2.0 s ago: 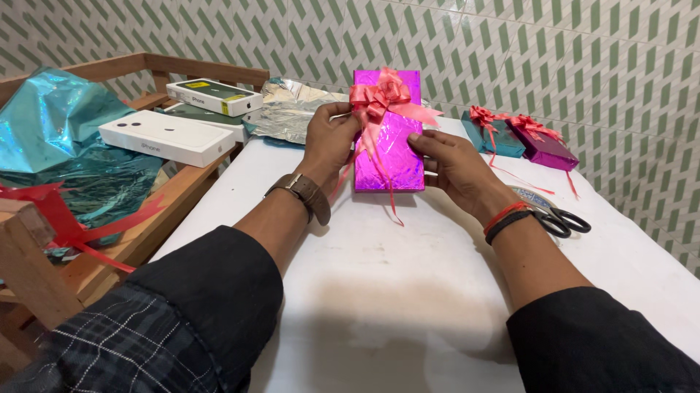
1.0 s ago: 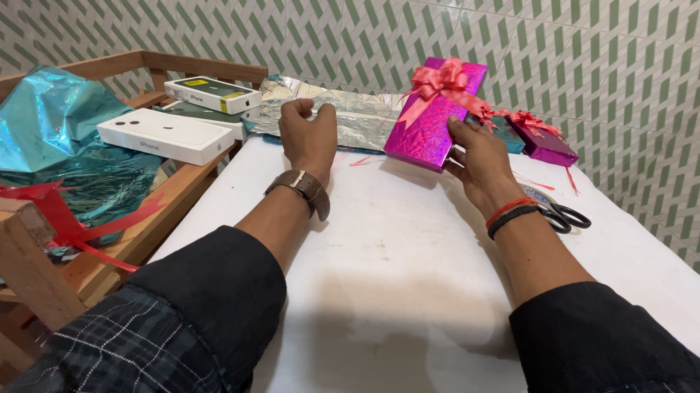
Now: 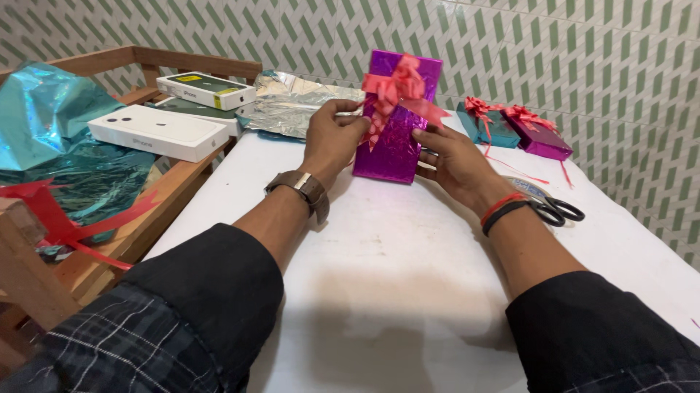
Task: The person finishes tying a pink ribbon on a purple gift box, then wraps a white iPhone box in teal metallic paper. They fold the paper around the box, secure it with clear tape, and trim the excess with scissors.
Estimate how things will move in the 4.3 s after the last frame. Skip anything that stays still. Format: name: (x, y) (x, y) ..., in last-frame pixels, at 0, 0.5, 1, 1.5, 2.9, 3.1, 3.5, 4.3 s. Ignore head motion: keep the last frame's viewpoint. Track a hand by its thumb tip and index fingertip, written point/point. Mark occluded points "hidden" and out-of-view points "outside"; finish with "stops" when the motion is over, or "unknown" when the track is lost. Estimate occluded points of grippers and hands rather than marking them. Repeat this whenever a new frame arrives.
large purple gift box with pink bow: (397, 117) (412, 123) (408, 119) (404, 123) (417, 118) (429, 112) (424, 106) (401, 109)
left hand: (366, 122)/(359, 107) (383, 126)/(373, 108) (375, 121)/(373, 106) (371, 114)/(357, 111) (410, 137)/(367, 108) (407, 136)/(368, 102) (387, 127)/(381, 112) (392, 115)/(363, 117)
right hand: (417, 134)/(411, 132) (438, 130)/(430, 135) (431, 140)/(427, 124) (433, 127)/(430, 137) (429, 128)/(401, 140) (440, 118)/(412, 134) (434, 128)/(436, 127) (409, 135)/(441, 120)

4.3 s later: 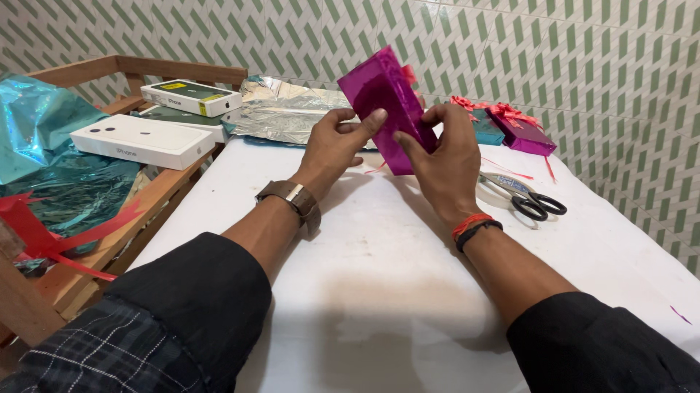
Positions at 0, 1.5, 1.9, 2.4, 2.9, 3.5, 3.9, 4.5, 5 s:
large purple gift box with pink bow: (388, 109) (392, 114) (393, 115) (388, 130) (393, 114) (390, 132) (385, 133) (412, 109) (401, 115)
left hand: (379, 116)/(352, 118) (348, 120)/(358, 112) (351, 115)/(360, 104) (339, 111)/(325, 110) (342, 127)/(351, 128) (354, 103)/(385, 142) (390, 127)/(397, 136) (384, 132)/(342, 112) (366, 130)/(363, 121)
right hand: (397, 135)/(428, 120) (417, 138)/(411, 124) (418, 137)/(413, 127) (427, 136)/(413, 127) (421, 130)/(408, 136) (424, 124)/(417, 111) (410, 132)/(396, 124) (428, 131)/(423, 124) (421, 129)/(424, 124)

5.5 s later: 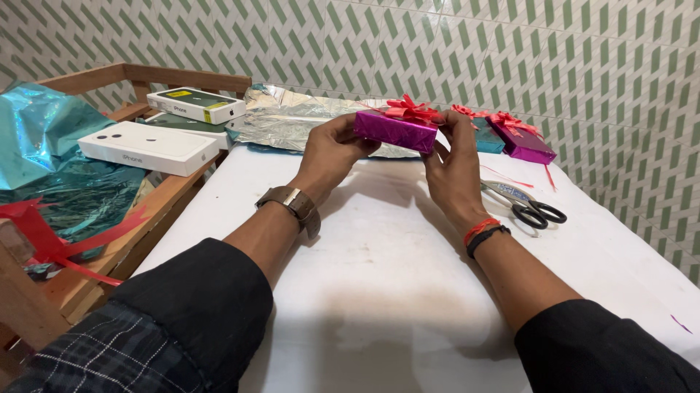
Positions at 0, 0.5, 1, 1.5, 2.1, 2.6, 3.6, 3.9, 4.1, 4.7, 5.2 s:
large purple gift box with pink bow: (398, 128) (382, 118) (360, 133) (358, 139) (508, 110) (546, 135) (535, 143) (548, 167) stops
silver and teal wrapping sheet: (301, 120) (301, 120) (301, 120) (301, 120) (301, 120) (301, 120) (301, 120) (301, 120) (301, 120) (312, 119) (320, 125)
left hand: (376, 144)/(378, 118) (400, 138)/(366, 114) (361, 127)/(368, 130) (347, 124)/(352, 129) (354, 127)/(359, 134) (341, 143)/(344, 150) (340, 149)/(345, 156) (344, 148)/(347, 155) (346, 148)/(349, 155) (358, 153)/(356, 160) (353, 165)/(347, 167)
right hand: (420, 144)/(434, 116) (394, 151)/(409, 123) (368, 165)/(386, 132) (365, 189)/(396, 140) (500, 138)/(531, 126) (532, 162)/(571, 151) (520, 161)/(562, 158) (480, 146)/(488, 134) (428, 161)/(428, 143) (426, 144)/(425, 141) (414, 154)/(417, 155)

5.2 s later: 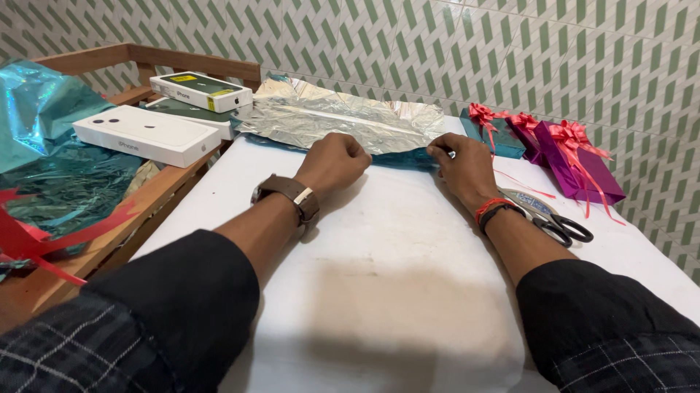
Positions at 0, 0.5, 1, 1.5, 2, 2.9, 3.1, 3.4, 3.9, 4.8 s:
silver and teal wrapping sheet: (341, 117) (353, 117) (373, 121) (396, 173) (379, 248) (347, 247) (328, 251) (344, 241) (373, 216) (404, 216)
left hand: (366, 160)/(360, 161) (392, 176)/(368, 171) (395, 174)/(370, 154) (265, 117)/(278, 125) (299, 190)/(278, 159) (305, 274)/(291, 229) (309, 287)/(298, 238) (333, 307)/(318, 267) (407, 283)/(385, 237) (359, 297)/(343, 261)
right hand: (430, 151)/(432, 152) (464, 113)/(463, 117) (511, 142)/(511, 145) (525, 257)/(508, 248) (518, 262)/(510, 263) (401, 244)/(414, 210) (419, 232)/(436, 225) (438, 171)/(436, 157) (405, 237)/(409, 224) (386, 272)/(386, 236)

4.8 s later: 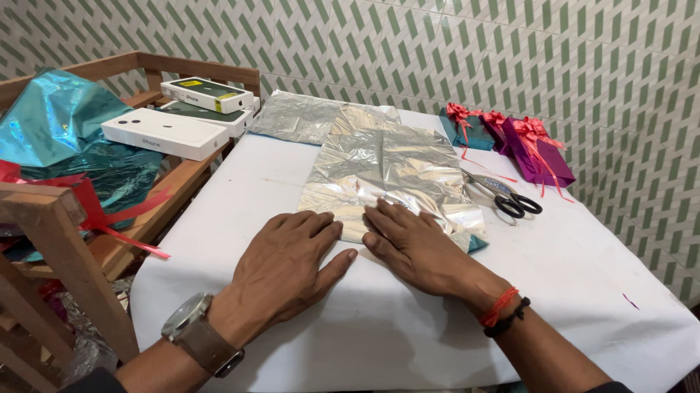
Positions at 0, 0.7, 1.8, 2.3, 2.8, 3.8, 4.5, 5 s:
silver and teal wrapping sheet: (385, 180) (378, 188) (373, 189) (364, 162) (365, 157) (366, 164) (367, 163) (361, 173)
left hand: (350, 258)/(337, 230) (331, 211)/(312, 212) (360, 210)/(345, 184) (360, 225)/(341, 214) (360, 236)/(354, 210) (303, 250)/(294, 210) (299, 237)/(299, 232) (274, 189)/(271, 197)
right hand: (375, 240)/(376, 212) (430, 246)/(424, 221) (468, 214)/(471, 207) (423, 208)/(429, 196) (347, 195)/(352, 177) (414, 228)/(427, 200) (415, 225)/(426, 200) (427, 221)/(436, 221)

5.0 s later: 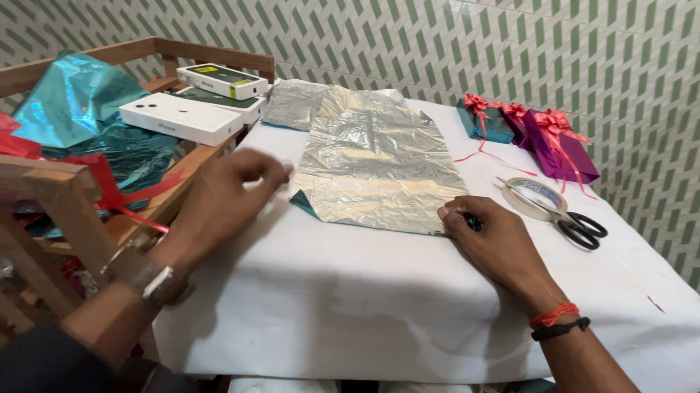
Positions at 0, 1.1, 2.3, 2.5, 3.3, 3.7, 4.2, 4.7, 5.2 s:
silver and teal wrapping sheet: (374, 160) (371, 159) (390, 141) (390, 151) stops
white iPhone box: (182, 118) (178, 107) (398, 182) (401, 188) (408, 189) (407, 189) (407, 190) stops
left hand: (285, 174)/(282, 182) (198, 114)/(195, 119) (357, 145)/(350, 154) (375, 165)/(358, 152) (388, 213)/(377, 160) (396, 178)/(376, 150) (373, 208)/(368, 155) (366, 180)/(355, 147) (376, 210)/(373, 170)
right hand: (441, 212)/(450, 212) (439, 212)/(447, 210) (466, 209)/(479, 187) (483, 204)/(489, 196) (418, 288)/(421, 243) (420, 282)/(422, 243) stops

